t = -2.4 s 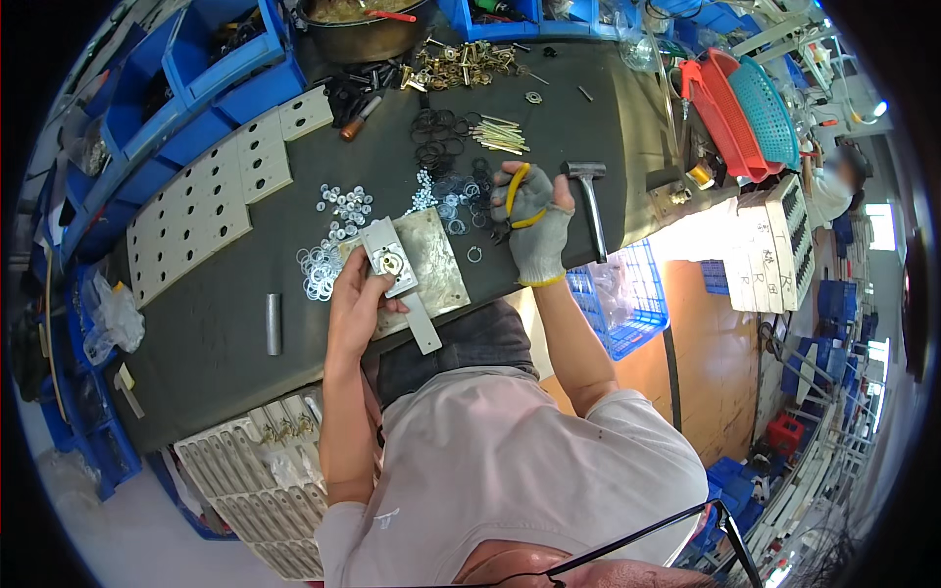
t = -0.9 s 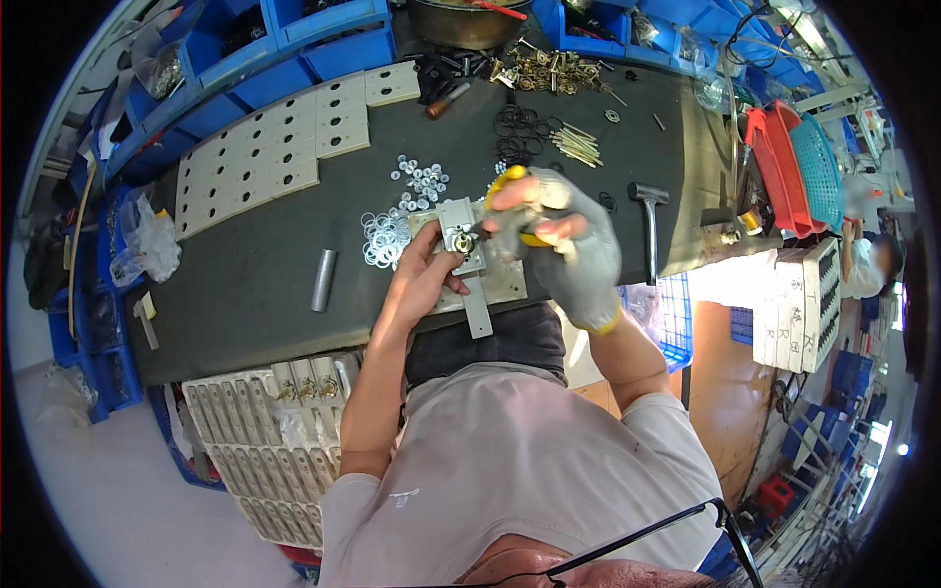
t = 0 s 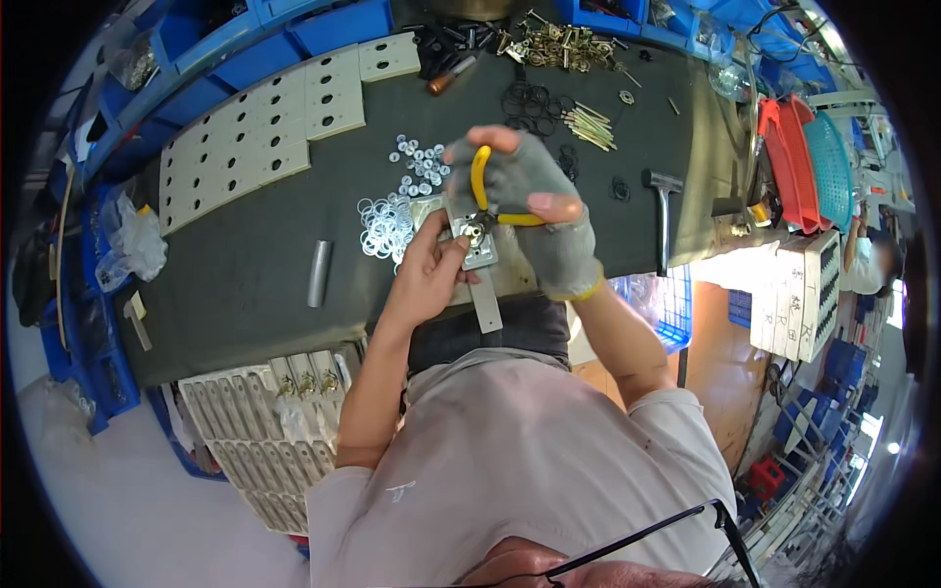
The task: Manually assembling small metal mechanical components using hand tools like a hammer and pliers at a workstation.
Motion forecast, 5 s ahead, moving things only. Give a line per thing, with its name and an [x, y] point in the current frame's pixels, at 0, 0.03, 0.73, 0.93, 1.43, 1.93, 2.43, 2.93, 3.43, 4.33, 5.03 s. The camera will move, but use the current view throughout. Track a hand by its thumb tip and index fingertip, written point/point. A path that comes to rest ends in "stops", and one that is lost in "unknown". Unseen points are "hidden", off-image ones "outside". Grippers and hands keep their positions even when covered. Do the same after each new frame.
yellow-handled pliers: [491, 201] [488, 205] [514, 215] [579, 225] [464, 177] [439, 161] [530, 196] [621, 177] [669, 210] [698, 295] [580, 283]
steel hammer: [665, 210] [665, 210] [665, 210] [665, 210] [665, 210] [665, 210] [665, 210] [660, 202] [657, 195] [655, 225] [563, 224]
steel cylinder punch: [319, 273] [319, 273] [319, 273] [319, 273] [319, 273] [319, 273] [319, 273] [319, 273] [336, 245] [470, 227] [476, 225]
left hand: [464, 241]/[466, 213] [465, 242]/[466, 215] [463, 239]/[467, 212] [459, 243]/[462, 215] [464, 241]/[462, 219] [466, 243]/[464, 219] [464, 239]/[467, 216] [450, 237]/[447, 213] [342, 250]/[334, 234] [469, 246]/[472, 215] [478, 250]/[473, 213]
right hand: [527, 194]/[459, 156] [539, 185]/[454, 153] [546, 154]/[503, 219] [640, 179]/[547, 239] [471, 132]/[440, 137] [436, 97]/[426, 140] [568, 129]/[516, 212] [699, 168]/[598, 138] [655, 213]/[668, 201] [645, 253]/[634, 210] [546, 285]/[562, 248]

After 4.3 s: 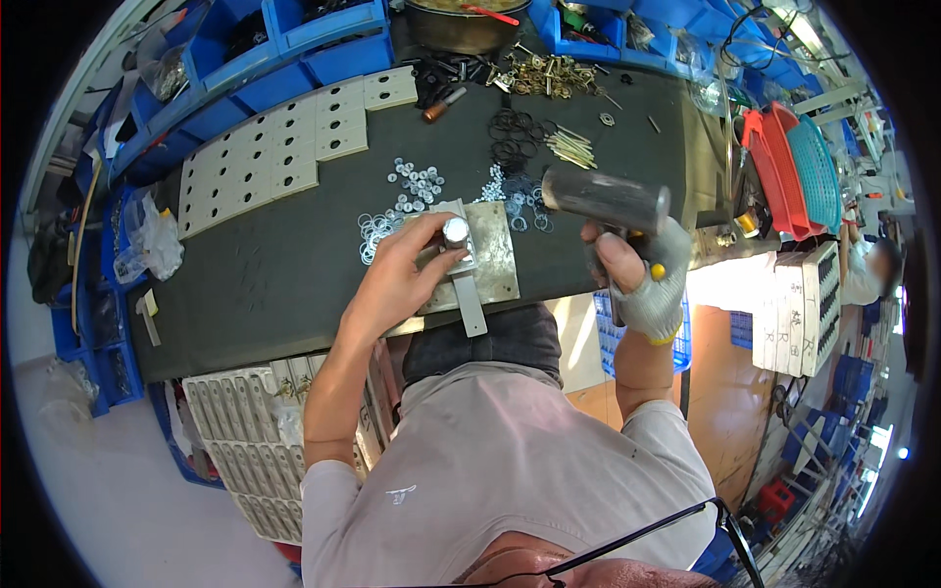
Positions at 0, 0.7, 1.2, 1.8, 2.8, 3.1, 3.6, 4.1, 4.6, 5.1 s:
yellow-handled pliers: [651, 273] [537, 263] [649, 221] [514, 191] [521, 269] [517, 292] [601, 212] [652, 161] stops
steel hammer: [610, 218] [525, 221] [642, 213] [634, 221] stops
steel cylinder punch: [456, 235] [460, 232] [330, 244] [317, 281] stops
grey handle lock assembly with brass cam: [463, 270] [463, 270] [463, 270] [461, 244] [467, 227] [482, 257] [470, 234] stops
orange-handled tool: [443, 104] [443, 104] [443, 104] [443, 104] [443, 104] [443, 104] [443, 104] [445, 114] [678, 263] [523, 233]
left hand: [456, 254]/[459, 226] [463, 256]/[459, 223] [342, 255]/[330, 244] [470, 246]/[437, 212] [393, 198]/[476, 207] [465, 256]/[457, 222] [482, 247]/[454, 234] [473, 266]/[450, 255] stops
right hand: [598, 239]/[591, 207] [511, 272]/[526, 241] [632, 219]/[649, 214] [491, 196]/[507, 187] [485, 269]/[513, 245] [483, 279]/[484, 307] [589, 138]/[609, 117] [463, 119]/[462, 109] [656, 296]/[627, 268] [552, 261]/[544, 263]

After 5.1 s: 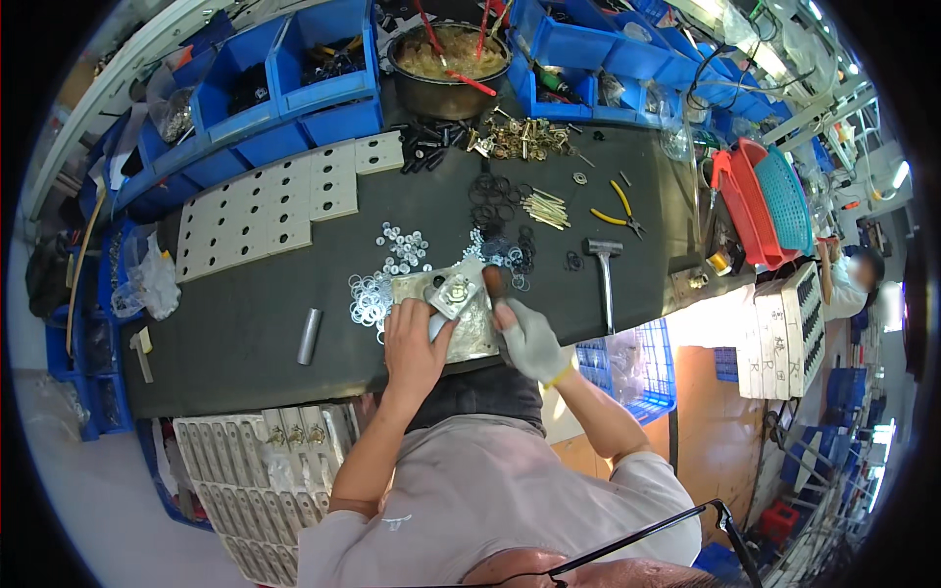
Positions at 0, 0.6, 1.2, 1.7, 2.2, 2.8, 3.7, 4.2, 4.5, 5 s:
grey handle lock assembly with brass cam: [451, 298] [447, 301] [450, 258] [448, 286] [463, 307] [423, 311] [252, 397] [259, 449] [262, 440] [262, 440]
orange-handled tool: [497, 294] [513, 250] [445, 173] stops
left hand: [452, 322]/[433, 317] [451, 324]/[428, 310] [478, 272]/[462, 243] [421, 285]/[459, 283] [469, 334]/[468, 279] [415, 311]/[431, 289] [257, 391]/[250, 370] [273, 438]/[253, 436] [266, 453]/[245, 443] [234, 457]/[200, 442]
right hand: [524, 318]/[518, 320] [524, 268]/[524, 292] [477, 287]/[440, 313] [477, 306]/[472, 279] [497, 308]/[487, 343] [457, 369]/[461, 359] [456, 316]/[443, 315] [448, 309]/[443, 312] [453, 308]/[452, 310] [475, 257]/[479, 257]

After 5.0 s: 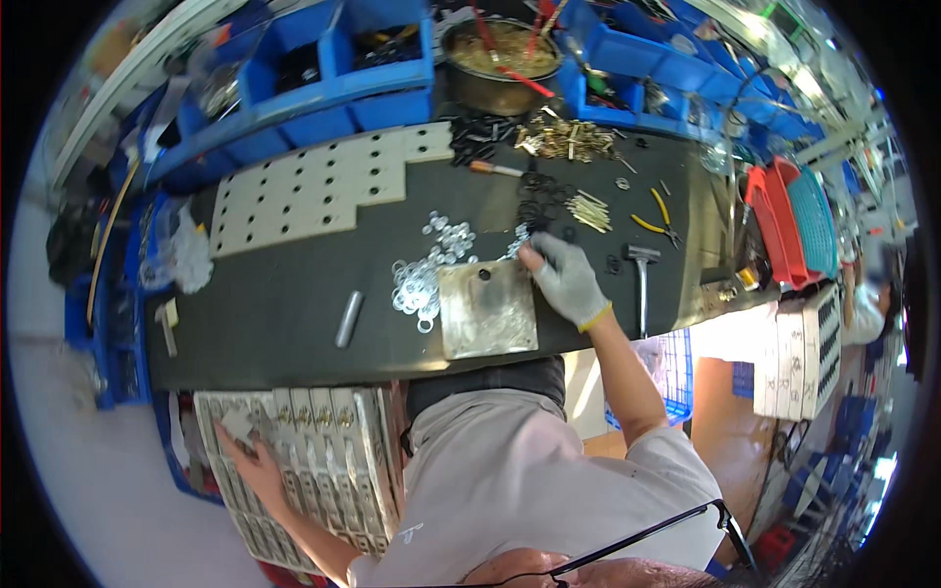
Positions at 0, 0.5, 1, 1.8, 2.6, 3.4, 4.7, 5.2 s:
yellow-handled pliers: [660, 222] [660, 222] [660, 222] [660, 222] [660, 222] [660, 222] [641, 210] [480, 233]
grey metal lever handle: [240, 432] [478, 337] [489, 329] stops
left hand: [256, 436]/[222, 419] [488, 328]/[471, 285] [496, 319]/[482, 275] [498, 321]/[485, 273] [497, 318]/[484, 274] [489, 319]/[478, 279] [488, 304]/[475, 291] [493, 312]/[483, 291]
right hand: [525, 254]/[526, 254] [530, 163]/[541, 154] [497, 299]/[498, 282] [560, 248]/[562, 244] [538, 268]/[542, 256] [498, 292]/[499, 292] [657, 192]/[647, 182] [475, 241]/[481, 224]

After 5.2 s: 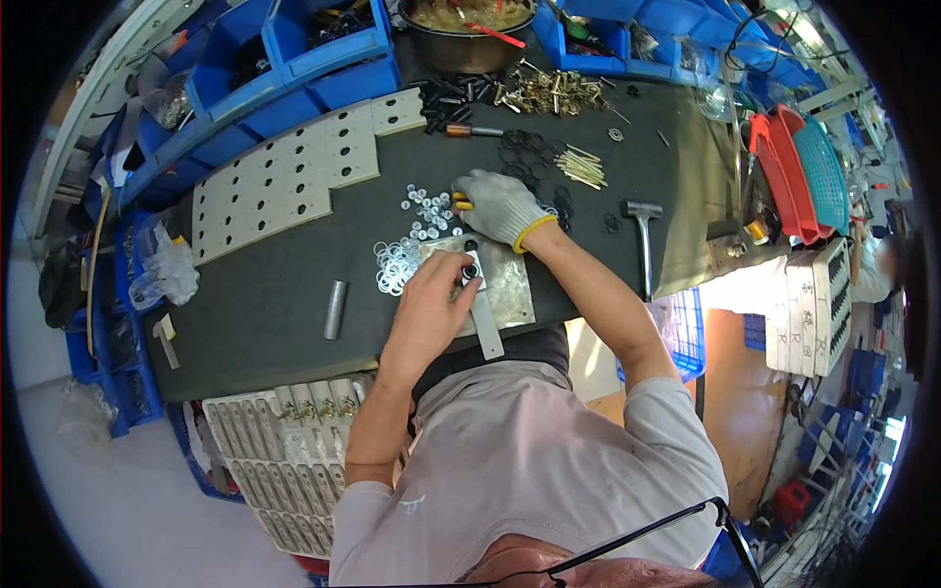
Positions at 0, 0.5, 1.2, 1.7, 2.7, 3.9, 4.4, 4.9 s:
yellow-handled pliers: [462, 201] [520, 270] [494, 277] [501, 194] [496, 293] [534, 229] [540, 133] [569, 201]
grey rectangular lock housing: [353, 168] [353, 168] [353, 168] [353, 168] [353, 168] [350, 173] [348, 181] [376, 272]
left hand: [481, 287]/[467, 266] [472, 287]/[465, 265] [473, 297]/[458, 249] [447, 236]/[449, 223] [463, 252]/[462, 252] [360, 189]/[350, 165] [350, 193]/[333, 174] [354, 255]/[376, 245]
right hand: [457, 211]/[462, 191] [505, 279]/[506, 260] [485, 277]/[483, 254] [514, 191]/[510, 186] [486, 290]/[489, 281] [537, 225]/[524, 238] [561, 115]/[551, 101] [595, 163]/[559, 208]

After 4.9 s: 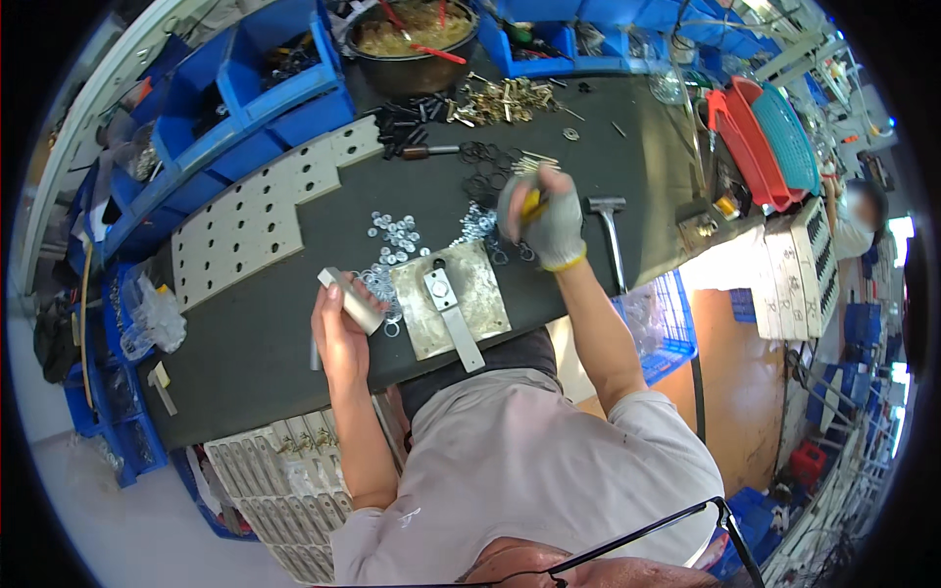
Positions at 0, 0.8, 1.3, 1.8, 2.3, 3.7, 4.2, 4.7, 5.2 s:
yellow-handled pliers: [526, 207] [562, 277] [497, 318] [501, 312] [467, 355] [484, 299] [532, 177] [549, 152] [579, 147]
grey rectangular lock housing: [351, 300] [393, 319] [429, 307] [444, 311] hidden [436, 279] stops
left hand: [330, 286]/[350, 274] [361, 311]/[391, 295] [394, 303]/[428, 281] [455, 315]/[454, 290] [466, 345]/[478, 307] [416, 258]/[422, 254] [390, 291]/[398, 280] [357, 359]/[362, 348] [271, 350]/[264, 346]
right hand: [549, 167]/[519, 216] [601, 255]/[584, 252] [537, 321]/[518, 302] [518, 322]/[483, 323] [471, 368]/[454, 364] [459, 297]/[467, 298] [517, 175]/[522, 167] [548, 157]/[553, 155] [571, 153]/[578, 144]

